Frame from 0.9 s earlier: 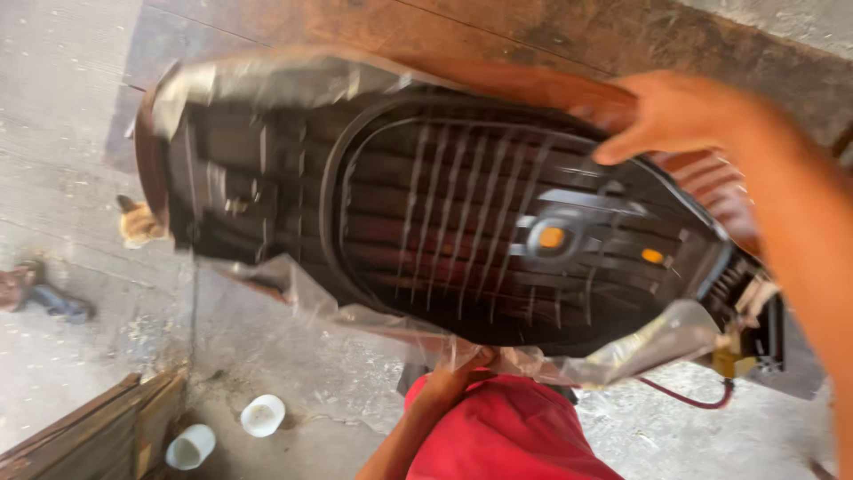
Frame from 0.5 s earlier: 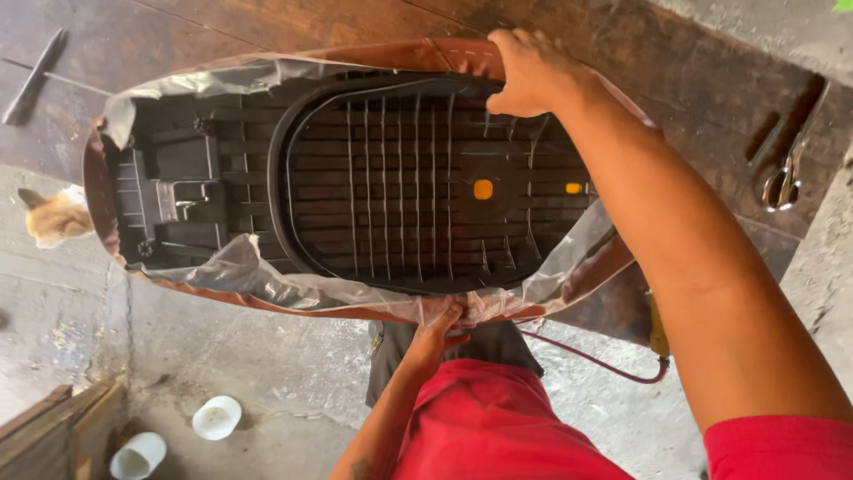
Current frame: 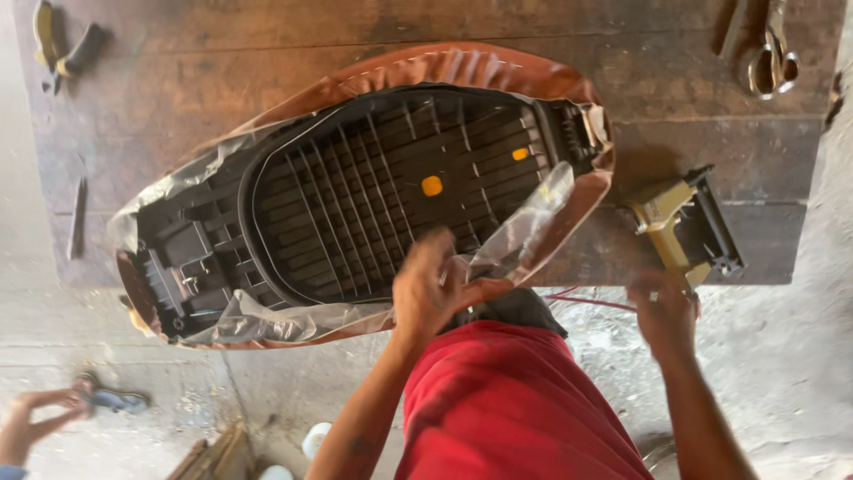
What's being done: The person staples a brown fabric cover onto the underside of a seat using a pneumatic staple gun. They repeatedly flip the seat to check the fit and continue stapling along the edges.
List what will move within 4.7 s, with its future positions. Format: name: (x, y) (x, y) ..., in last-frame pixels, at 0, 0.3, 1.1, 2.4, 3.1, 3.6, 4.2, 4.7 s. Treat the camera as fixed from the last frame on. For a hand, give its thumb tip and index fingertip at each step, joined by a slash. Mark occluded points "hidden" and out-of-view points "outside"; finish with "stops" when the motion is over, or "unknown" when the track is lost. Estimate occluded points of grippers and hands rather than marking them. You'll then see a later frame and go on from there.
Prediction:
black motorcycle seat with brown cover: (367, 207) (390, 202) (377, 202) (378, 204) (371, 210) (364, 221) (368, 227) (369, 231)
yellow pneumatic staple gun: (684, 229) (684, 229) (684, 229) (684, 229) (692, 215) (699, 284) (661, 277) (659, 283)
left hand: (457, 268)/(453, 240) (499, 291)/(493, 265) (519, 266)/(502, 262) (547, 255)/(537, 256) (551, 257)/(546, 256) (558, 255)/(554, 253) (566, 256)/(568, 255) (566, 256)/(562, 258)
right hand: (629, 282)/(636, 273) (556, 339)/(558, 319) (542, 321)/(545, 303) (573, 295)/(572, 278) (646, 227)/(701, 177) (670, 287)/(697, 249) (641, 303)/(647, 298) (638, 317)/(644, 313)

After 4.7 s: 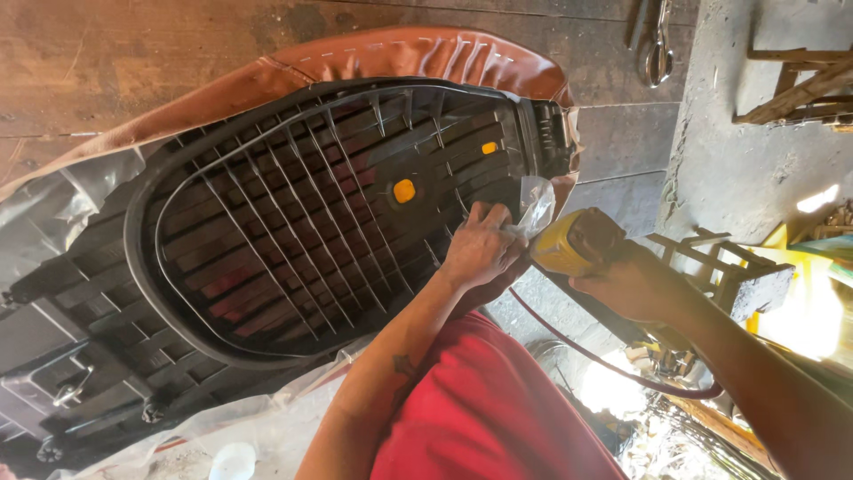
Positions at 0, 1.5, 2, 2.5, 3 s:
yellow pneumatic staple gun: (590, 256) (567, 337) (548, 322) (542, 347) (572, 374)
left hand: (521, 245)/(513, 245) (500, 280)/(495, 268) (499, 284)/(498, 271) (502, 282)/(499, 271) (490, 286)/(477, 279)
right hand: (581, 288)/(581, 283) (558, 360)/(577, 356) (550, 347)/(563, 334) (541, 377)/(554, 359) (550, 384)/(566, 359)

